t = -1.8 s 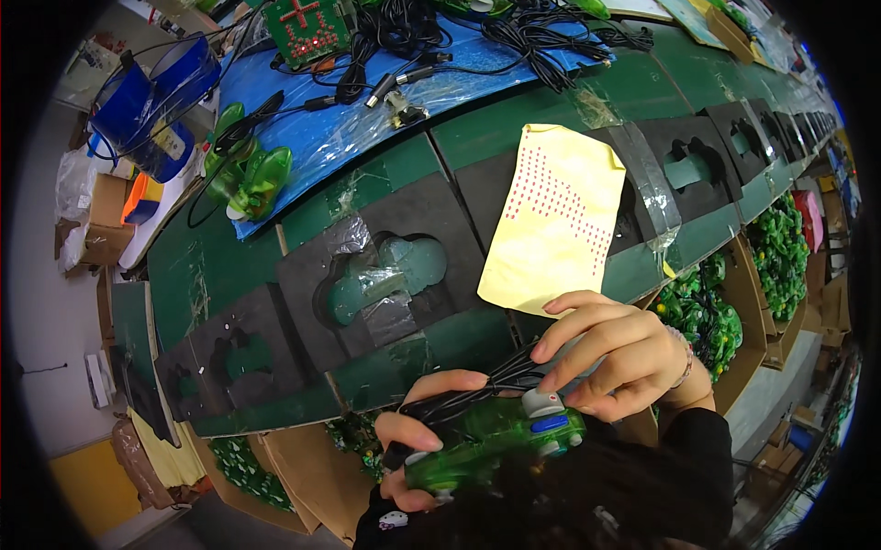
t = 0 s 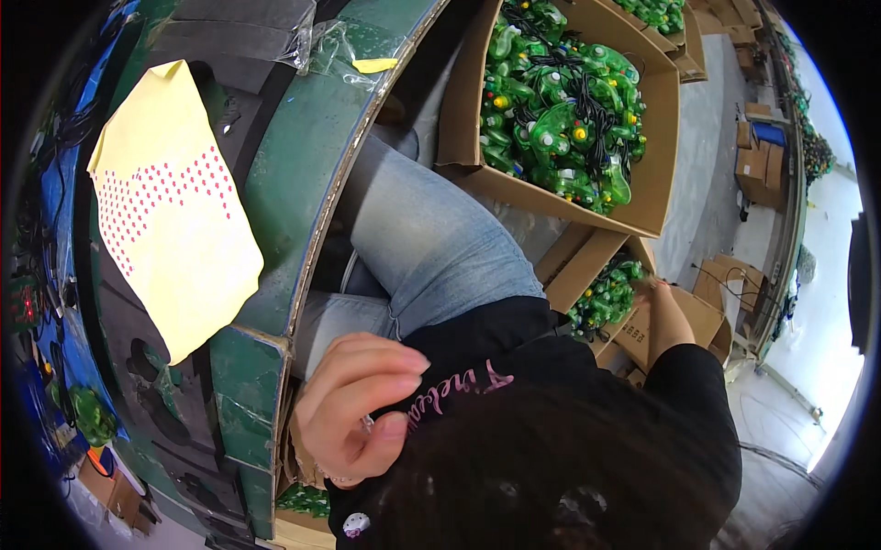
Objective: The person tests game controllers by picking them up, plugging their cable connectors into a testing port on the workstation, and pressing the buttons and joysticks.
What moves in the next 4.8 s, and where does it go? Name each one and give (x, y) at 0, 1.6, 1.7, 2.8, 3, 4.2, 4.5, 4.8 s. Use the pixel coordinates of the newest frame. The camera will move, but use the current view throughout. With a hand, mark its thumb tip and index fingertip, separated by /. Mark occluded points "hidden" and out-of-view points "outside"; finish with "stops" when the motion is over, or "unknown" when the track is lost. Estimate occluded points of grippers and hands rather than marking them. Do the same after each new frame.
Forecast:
left hand: (395, 411)/(398, 384) (209, 446)/(182, 449) (209, 445)/(182, 448) (224, 450)/(196, 447) (223, 449)/(197, 446) (221, 445)/(200, 442) stops

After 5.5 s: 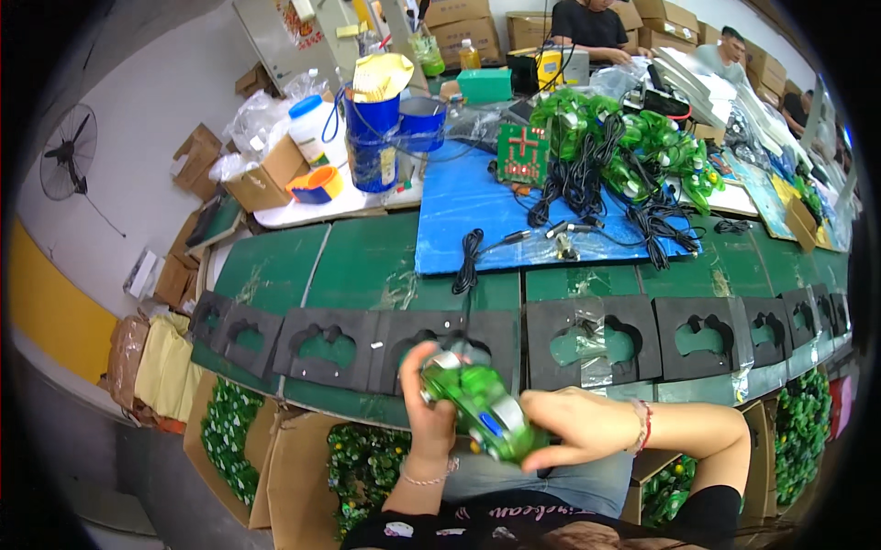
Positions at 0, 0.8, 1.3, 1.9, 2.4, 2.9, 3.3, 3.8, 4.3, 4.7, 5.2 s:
green wired game controller: (479, 406) (341, 453) (345, 463) (386, 427) (474, 389) (493, 388) (489, 395) (473, 400) stops
left hand: (446, 410)/(421, 351) (340, 382)/(386, 391) (317, 391)/(365, 386) (308, 386)/(340, 368) (432, 358)/(436, 342) (485, 378)/(468, 342) (472, 389)/(453, 350) (434, 400)/(423, 355) (428, 399)/(430, 355) (427, 391)/(430, 350) (427, 376)/(438, 344)
right hand: (525, 464)/(520, 420) (512, 299)/(516, 289) (522, 351)/(518, 328) (626, 420)/(621, 401) (591, 295)/(602, 277) (572, 273)/(584, 277) (568, 275)/(588, 286) (577, 261)/(569, 279) (575, 261)/(565, 275) (566, 267)/(573, 288) (569, 270)/(586, 273)

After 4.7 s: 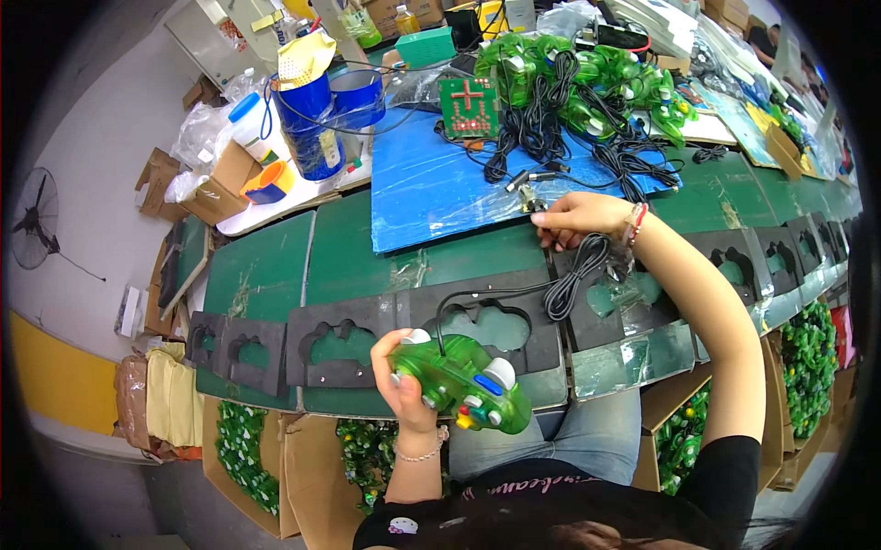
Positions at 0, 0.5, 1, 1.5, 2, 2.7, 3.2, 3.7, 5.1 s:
green wired game controller: (460, 381) (460, 377) (513, 354) (536, 351) (534, 350) (537, 344) (544, 345) (549, 348) (527, 351)
left hand: (400, 377)/(401, 331) (398, 361)/(408, 324) (474, 356)/(445, 314) (517, 357)/(491, 324) (512, 359)/(483, 326) (516, 352)/(487, 322) (527, 354)/(497, 322) (533, 357)/(502, 326) (504, 361)/(464, 318)
right hand: (535, 218)/(547, 240) (540, 222)/(558, 222) (561, 421)/(566, 322) (558, 370)/(566, 325) (553, 373)/(563, 322) (561, 355)/(564, 315) (567, 364)/(573, 313) (571, 369)/(576, 319) (569, 394)/(581, 327)

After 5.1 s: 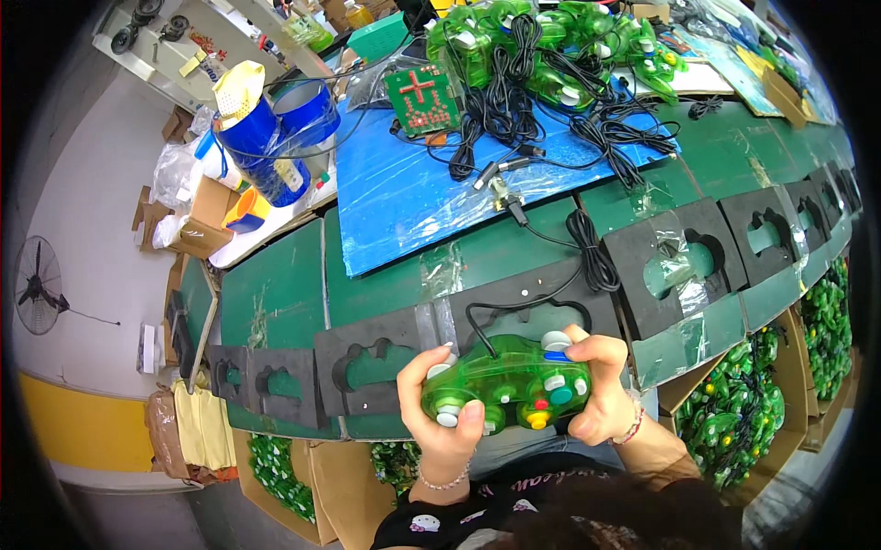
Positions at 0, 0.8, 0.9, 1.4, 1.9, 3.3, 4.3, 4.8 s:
green wired game controller: (505, 382) (511, 367) (516, 367) (523, 372) (524, 385) (524, 369) (535, 377) (539, 373)
left hand: (481, 395)/(436, 347) (503, 397)/(446, 347) (506, 397)/(450, 347) (512, 396)/(462, 345) (512, 419)/(451, 376) (519, 406)/(467, 338) (520, 402)/(464, 350) (522, 397)/(480, 346)
right hand: (556, 426)/(567, 349) (549, 368)/(561, 324) (553, 366)/(564, 318) (562, 388)/(582, 324) (538, 420)/(569, 335) (549, 423)/(572, 317) (559, 425)/(577, 330) (562, 419)/(590, 318)

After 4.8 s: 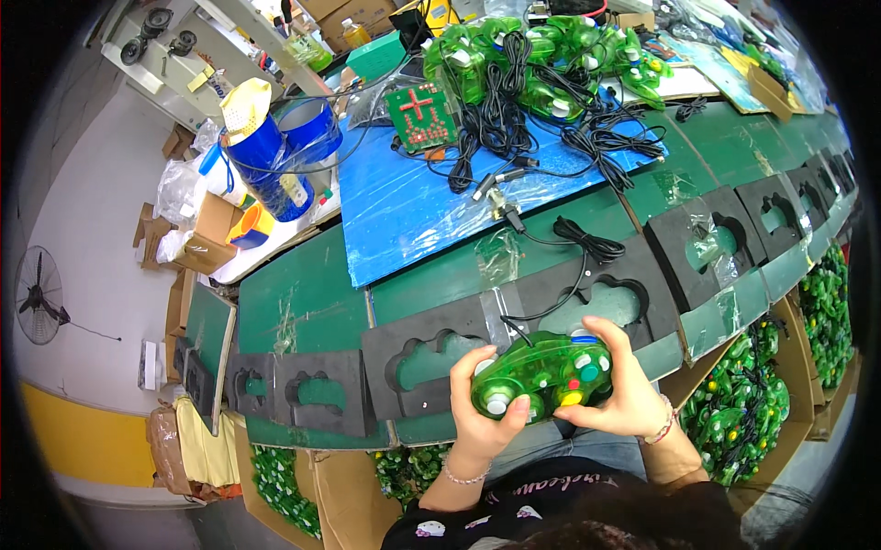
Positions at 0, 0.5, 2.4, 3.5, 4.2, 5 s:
green wired game controller: (541, 374) (522, 381) (540, 374) (555, 373) (548, 386) (563, 375)
left hand: (526, 398)/(483, 350) (506, 396)/(464, 354) (512, 393)/(500, 338) (522, 388)/(506, 338) (549, 411)/(504, 362) (564, 397)/(517, 347)
right hand: (565, 417)/(588, 318) (554, 419)/(565, 327) (567, 409)/(592, 329) (589, 391)/(599, 328) (529, 250)/(533, 209) (536, 248)/(530, 221)

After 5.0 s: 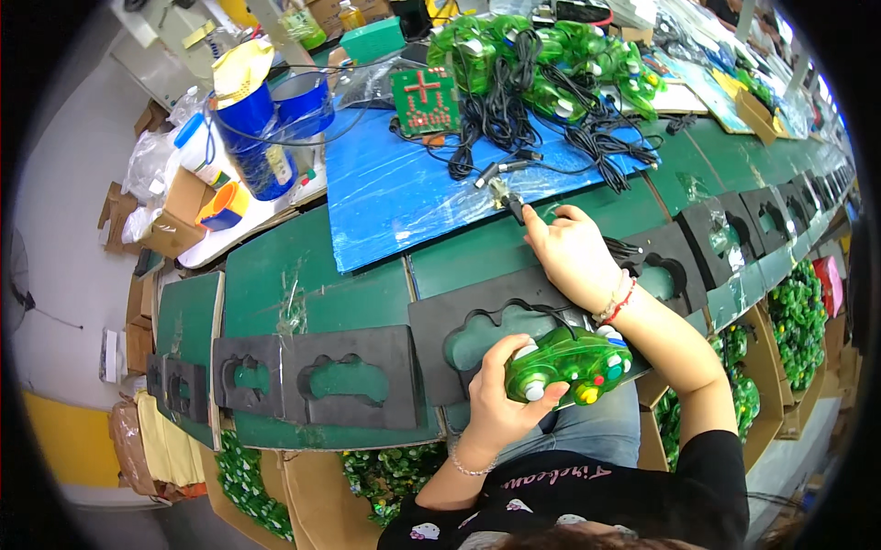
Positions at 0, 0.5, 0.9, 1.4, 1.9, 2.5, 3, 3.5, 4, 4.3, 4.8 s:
green wired game controller: (567, 364) (569, 371) (583, 418) (705, 394) hidden hidden hidden hidden hidden hidden hidden
green wired game controller: (555, 100) (555, 100) (555, 100) (555, 100) (555, 100) (555, 100) (555, 100) (559, 113) (565, 105) (592, 86) (594, 384)
left hand: (568, 386)/(519, 336) (566, 403)/(515, 353) (580, 444)/(569, 389) (580, 406)/(586, 388) (576, 404)/(578, 395) (551, 388)/(548, 382) (557, 389)/(555, 383) (562, 385)/(560, 378) (566, 382)/(563, 378) (569, 383)/(566, 376) (591, 423)/(551, 320)
right hand: (533, 239)/(528, 212) (626, 300)/(606, 249) (600, 445)/(587, 363) (708, 411)/(719, 384) (764, 273)/(774, 250) (583, 181)/(574, 171) (558, 180)/(557, 145) (573, 142)/(576, 113) (561, 132)/(573, 97) (587, 119)/(608, 79) (602, 434)/(629, 376)

